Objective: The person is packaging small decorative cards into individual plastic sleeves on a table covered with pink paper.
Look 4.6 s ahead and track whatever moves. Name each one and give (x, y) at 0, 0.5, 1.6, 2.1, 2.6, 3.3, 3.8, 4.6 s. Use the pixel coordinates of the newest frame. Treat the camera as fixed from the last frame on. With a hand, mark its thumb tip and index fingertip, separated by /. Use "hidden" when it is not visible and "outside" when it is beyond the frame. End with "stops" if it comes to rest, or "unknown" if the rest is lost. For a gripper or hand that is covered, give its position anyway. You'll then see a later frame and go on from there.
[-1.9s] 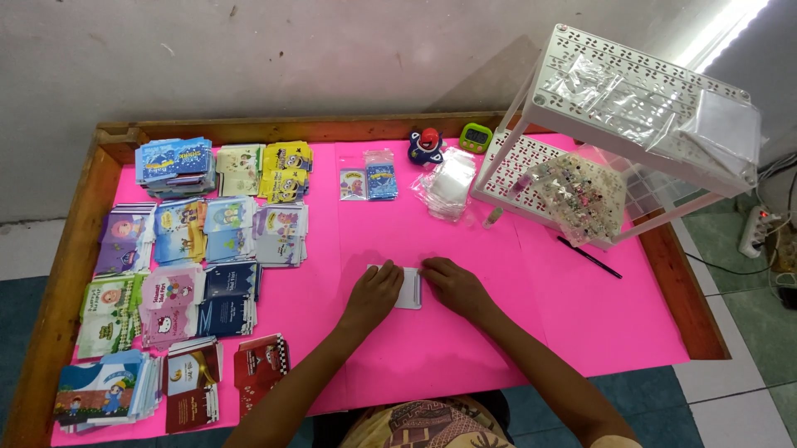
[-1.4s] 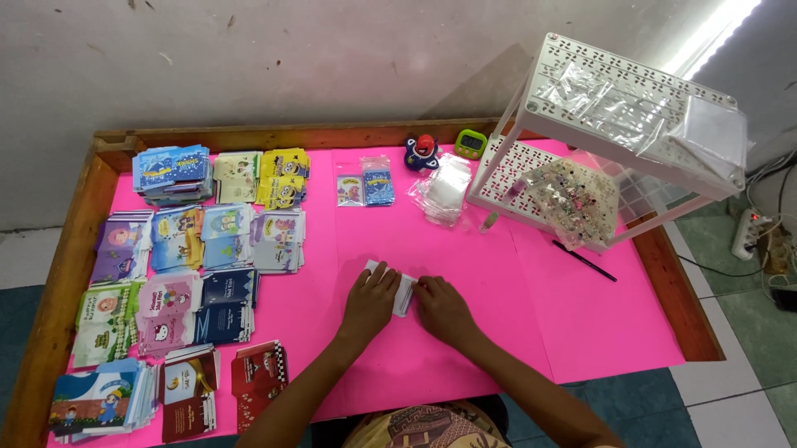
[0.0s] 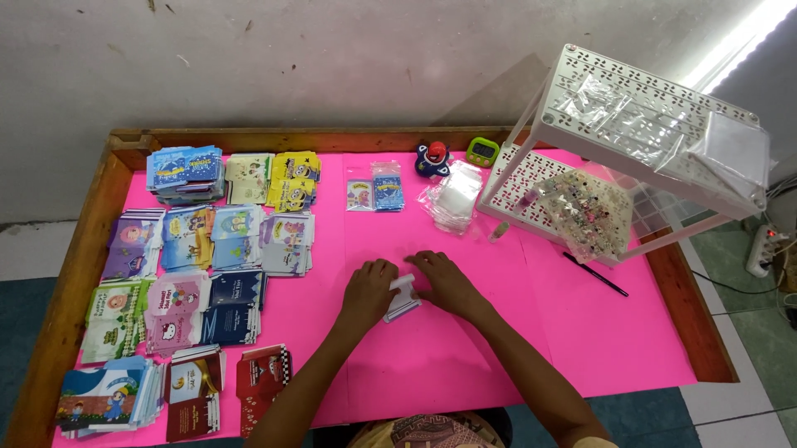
small lilac cartoon envelope with white inside: (397, 296) (400, 300) (409, 297) stops
left hand: (396, 291)/(393, 277) (405, 324)/(395, 297) (416, 327)/(403, 286) (403, 301)/(400, 286) (406, 309)/(401, 282) (408, 306)/(400, 281) (407, 309)/(406, 282) (398, 308)/(400, 296)
right hand: (417, 294)/(405, 259) (417, 312)/(411, 283) (438, 295)/(417, 283) (428, 297)/(407, 283) (451, 291)/(431, 283) (447, 301)/(425, 289) (429, 302)/(428, 288) (427, 313)/(420, 306)

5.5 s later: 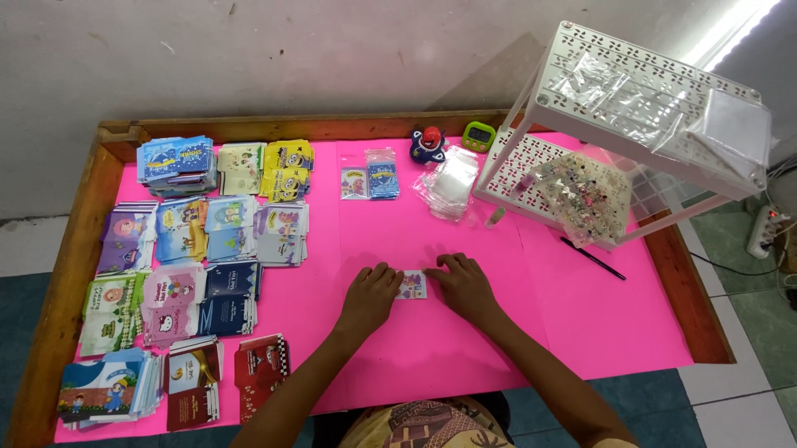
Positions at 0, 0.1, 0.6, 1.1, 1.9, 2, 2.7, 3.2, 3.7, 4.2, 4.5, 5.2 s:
left hand: (395, 291)/(400, 278) (397, 291)/(400, 277) (395, 296)/(396, 279) (391, 295)/(394, 281) (392, 293)/(397, 281) (392, 293)/(396, 280) (407, 289)/(401, 273) (415, 269)/(403, 263) (408, 258)/(402, 259) (406, 257)/(400, 258) (404, 253)/(399, 255) (395, 245)/(397, 247)
right hand: (441, 275)/(426, 271) (434, 276)/(419, 269) (446, 278)/(427, 272) (444, 296)/(424, 297) (438, 285)/(416, 279) (436, 284)/(416, 278) (426, 282)/(421, 267) (440, 229)/(448, 216) (441, 213)/(442, 206) (444, 209)/(446, 208) (449, 203)/(451, 205) (444, 217)/(442, 212)

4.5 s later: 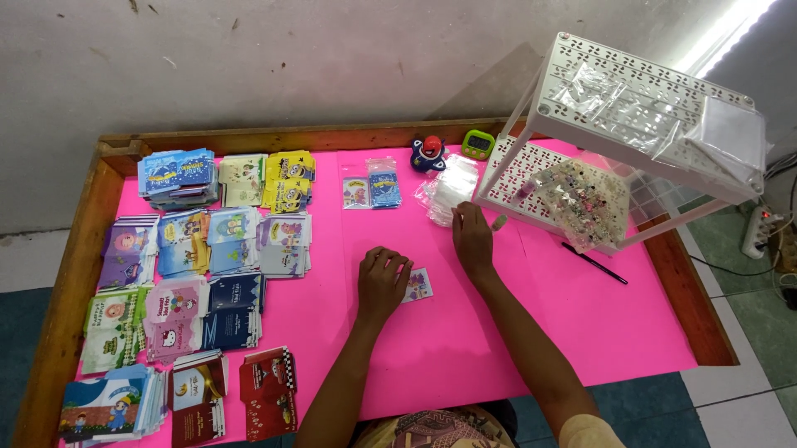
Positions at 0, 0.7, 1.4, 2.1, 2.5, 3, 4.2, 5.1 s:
clear plastic sleeve: hidden hidden hidden hidden hidden (445, 213) (386, 248) (361, 236)
left hand: (410, 262)/(405, 264) (402, 255)/(404, 257) (404, 256)/(403, 258) (404, 257)/(403, 256) (404, 257)/(404, 257) (404, 258)/(403, 258) (383, 260)/(391, 234) (362, 242)/(366, 236)
right hand: (454, 211)/(457, 214) (450, 226)/(448, 221) (450, 220)/(444, 208) (446, 218)/(445, 207) (446, 220)/(444, 211) (442, 219)/(449, 219) (408, 259)/(399, 254) (404, 270)/(418, 262)

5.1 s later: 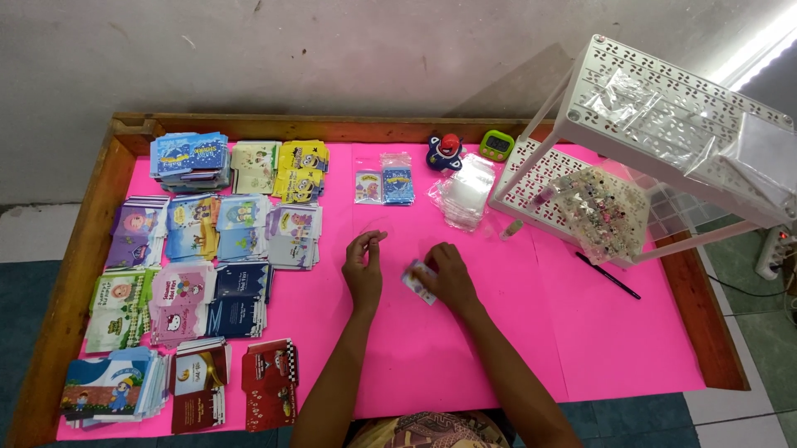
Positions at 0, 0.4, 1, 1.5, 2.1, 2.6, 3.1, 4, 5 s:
small lilac cartoon envelope with white inside: (421, 283) (422, 282) (426, 288) (454, 238) (442, 250) (432, 260) (426, 254) (408, 270) (419, 270)
clear plastic sleeve: (372, 234) (371, 236) (373, 236) (400, 253) (404, 276) (405, 275) (406, 275) (407, 270) (420, 264)
left hand: (373, 240)/(378, 234) (370, 242)/(375, 234) (372, 242)/(377, 234) (409, 255)/(406, 251) (416, 271)/(415, 264) (411, 265)/(413, 261) stops
right hand: (413, 270)/(428, 263) (410, 281)/(410, 258) (419, 269)/(435, 268) (454, 239)/(473, 224) (438, 248)/(448, 248) (431, 258)/(436, 255) (442, 247)/(446, 236) (424, 264)/(425, 253) (432, 254)/(433, 249)

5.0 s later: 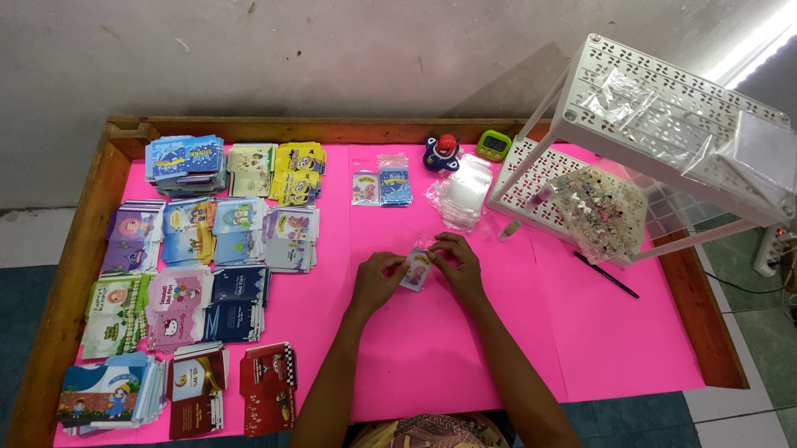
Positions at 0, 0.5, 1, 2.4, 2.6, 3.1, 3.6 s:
small lilac cartoon envelope with white inside: (416, 270) (413, 253) (416, 253) (414, 269) (414, 270) (413, 270) (421, 264)
clear plastic sleeve: (417, 264) (413, 248) (416, 247) (417, 265) (417, 266) (415, 266) (423, 261)

